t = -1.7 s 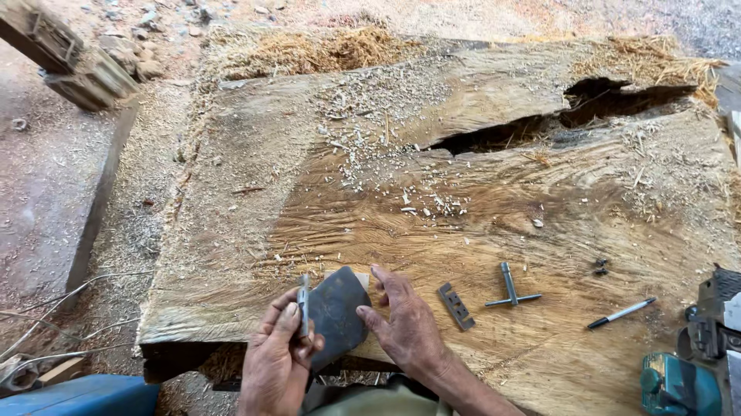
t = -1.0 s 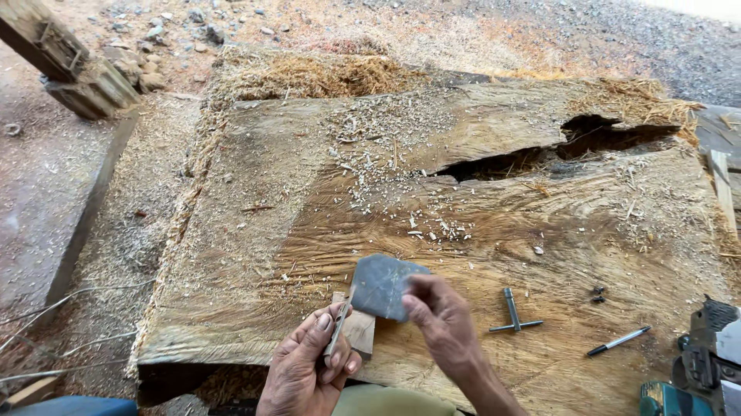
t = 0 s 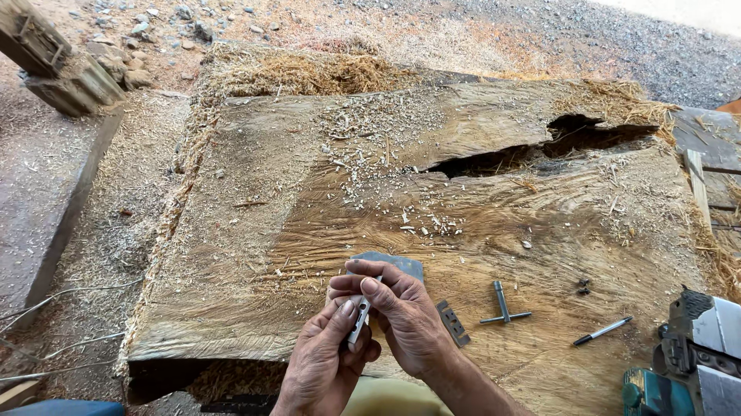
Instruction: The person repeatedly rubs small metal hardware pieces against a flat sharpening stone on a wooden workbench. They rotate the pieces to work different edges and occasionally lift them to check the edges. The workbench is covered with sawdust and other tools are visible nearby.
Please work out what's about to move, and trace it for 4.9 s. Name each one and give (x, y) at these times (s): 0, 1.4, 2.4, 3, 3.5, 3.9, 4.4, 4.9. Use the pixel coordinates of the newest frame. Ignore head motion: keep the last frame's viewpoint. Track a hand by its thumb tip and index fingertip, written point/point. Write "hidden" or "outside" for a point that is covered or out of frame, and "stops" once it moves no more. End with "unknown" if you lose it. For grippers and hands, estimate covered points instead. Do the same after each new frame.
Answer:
slotted metal planer blade: (361, 314) (376, 319) (398, 203) (407, 190) (406, 186) (407, 187) (405, 185) (383, 223)
left hand: (349, 304)/(365, 300) (362, 317)/(371, 313) (380, 200)/(395, 198) (382, 178)/(397, 187) (381, 173)/(395, 184) (383, 172)/(395, 180) (382, 170)/(397, 182) (367, 224)/(379, 213)
right hand: (371, 281)/(351, 268) (407, 253)/(401, 238) (417, 204)/(395, 177) (419, 191)/(403, 166) (415, 185)/(398, 163) (415, 187)/(398, 163) (415, 185)/(398, 163) (418, 199)/(386, 189)

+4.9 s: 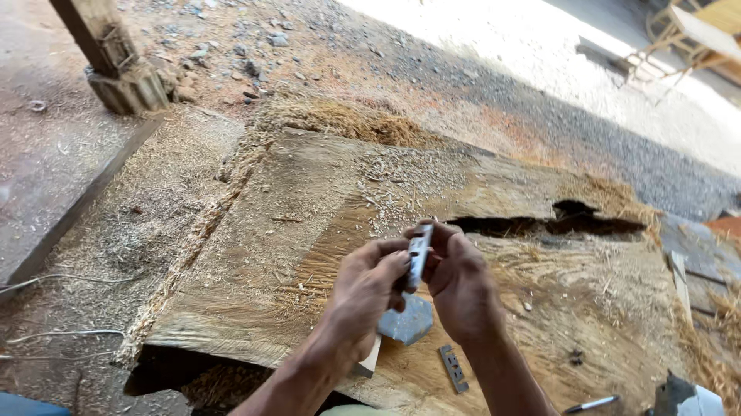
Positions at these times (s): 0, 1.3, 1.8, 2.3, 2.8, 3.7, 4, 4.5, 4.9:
slotted metal planer blade: (418, 257) (315, 381) (350, 343) (362, 337) (323, 353) (349, 349) (348, 346) (359, 357) (352, 332)
flat gray sharpening stone: (405, 319) (388, 322) (390, 339) (393, 337) (389, 336) (359, 315) (349, 323) stops
left hand: (405, 254)/(414, 248) (307, 369)/(311, 380) (353, 353)/(343, 328) (359, 348)/(352, 311) (329, 359)/(312, 328) (352, 351)/(335, 324) stops
right hand: (453, 242)/(424, 229) (382, 348)/(379, 331) (378, 394)/(365, 367) (379, 390)/(368, 363) (384, 363)/(378, 342) (371, 326)/(375, 310) (372, 333)/(367, 318) (368, 340)/(368, 314) (368, 338)/(370, 314)

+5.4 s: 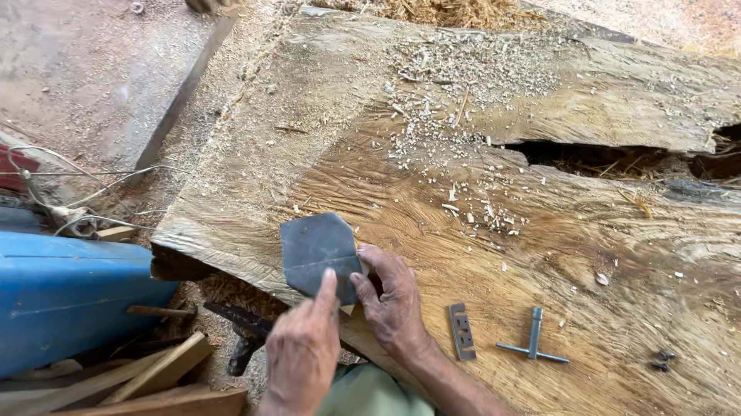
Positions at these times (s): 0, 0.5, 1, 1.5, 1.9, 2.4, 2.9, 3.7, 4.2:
slotted metal planer blade: (337, 303) (327, 292) (320, 266) (336, 300) (320, 259) (340, 299) (328, 281) (330, 274) (335, 303)
left hand: (331, 293)/(324, 254) (324, 290)/(312, 255) (325, 287)/(313, 255) (329, 289)/(317, 258) (324, 279)/(311, 246) (332, 294)/(322, 254) (327, 291)/(314, 253) (329, 281)/(318, 247) (326, 295)/(317, 254)

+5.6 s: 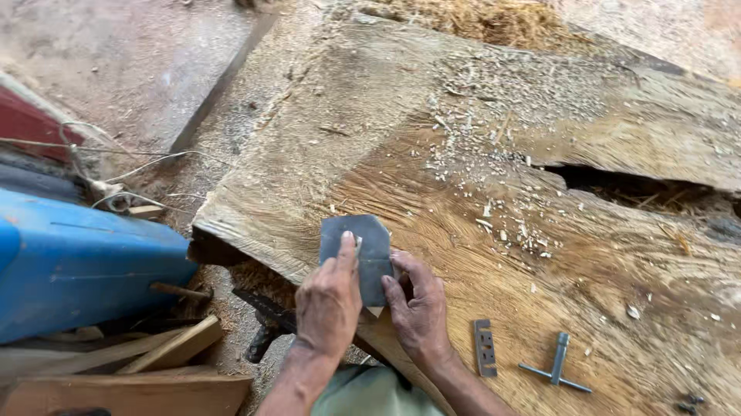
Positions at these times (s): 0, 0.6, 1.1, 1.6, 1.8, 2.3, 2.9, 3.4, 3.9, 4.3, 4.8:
slotted metal planer blade: (357, 258) (357, 259) (366, 298) (362, 289) (358, 265) (369, 302) (369, 303) (362, 282) (364, 268) (336, 284) (345, 287)
left hand: (353, 284)/(348, 249) (354, 286)/(349, 251) (360, 295)/(356, 258) (353, 296)/(350, 258) (357, 294)/(350, 256) (358, 297)/(354, 261) (358, 296)/(356, 259) (356, 289)/(350, 258) (356, 279)/(353, 244) (330, 286)/(329, 264) (329, 274)/(363, 274)

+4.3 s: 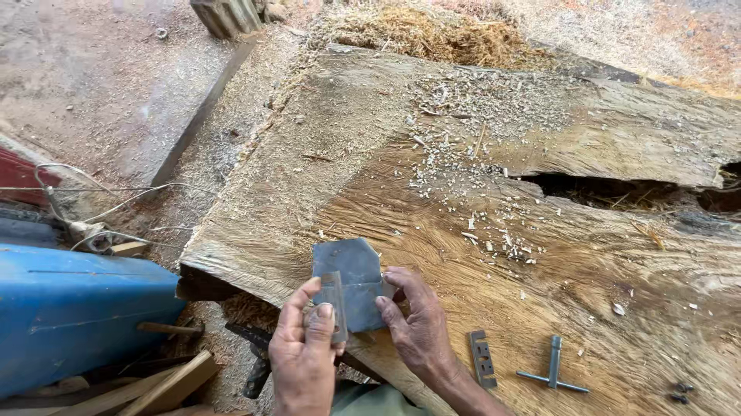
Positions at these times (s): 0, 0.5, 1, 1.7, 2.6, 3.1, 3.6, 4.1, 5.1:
slotted metal planer blade: (332, 307) (341, 311) (307, 317) (358, 305) (382, 296) (387, 297) (396, 318) (419, 267) (445, 221)
flat gray sharpening stone: (350, 283) (344, 268) stops
left hand: (327, 310)/(324, 288) (325, 299)/(358, 296) (300, 313)/(327, 310) (347, 306)/(363, 298) (366, 293)/(380, 292) (370, 296)/(389, 281) (376, 320)/(395, 297) (392, 263)/(420, 256) (424, 219)/(448, 210)
right hand: (379, 302)/(386, 277) (377, 302)/(386, 265) (319, 293)/(311, 284) (369, 278)/(358, 260) (394, 274)/(388, 254) (369, 311)/(387, 259) (444, 246)/(439, 228) (477, 260)/(429, 231) (460, 242)/(445, 191)

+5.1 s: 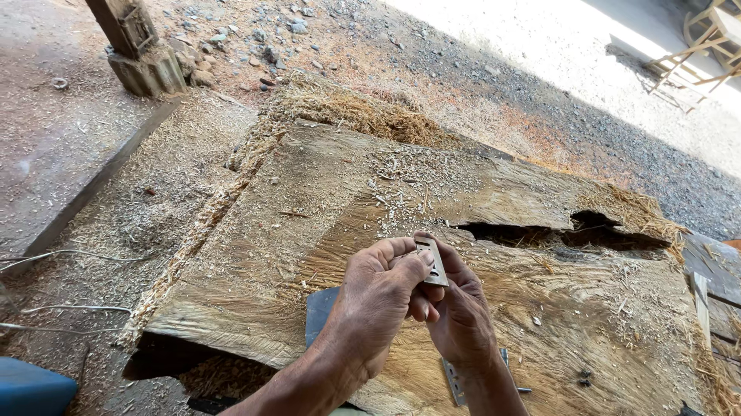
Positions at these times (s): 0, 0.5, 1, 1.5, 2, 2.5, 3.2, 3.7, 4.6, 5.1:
slotted metal planer blade: (432, 261) (433, 254) (433, 253) (422, 258) (426, 254) (429, 251) (428, 250) (387, 306) (371, 334) (365, 348)
left hand: (426, 259)/(433, 253) (426, 252)/(437, 252) (428, 246)/(437, 252) (413, 253)/(422, 251) (416, 252)/(419, 241) (422, 243)/(430, 245) (419, 246)/(429, 249) (380, 298)/(387, 292) (359, 332)/(368, 331) (354, 345)/(365, 342)
right hand: (444, 275)/(421, 241) (444, 271)/(423, 237) (442, 268)/(423, 237) (438, 259)/(418, 237) (437, 266)/(420, 239) (433, 265)/(421, 236) (440, 255)/(421, 233) (402, 273)/(393, 266) (362, 330)/(371, 293) (374, 346)/(372, 309)

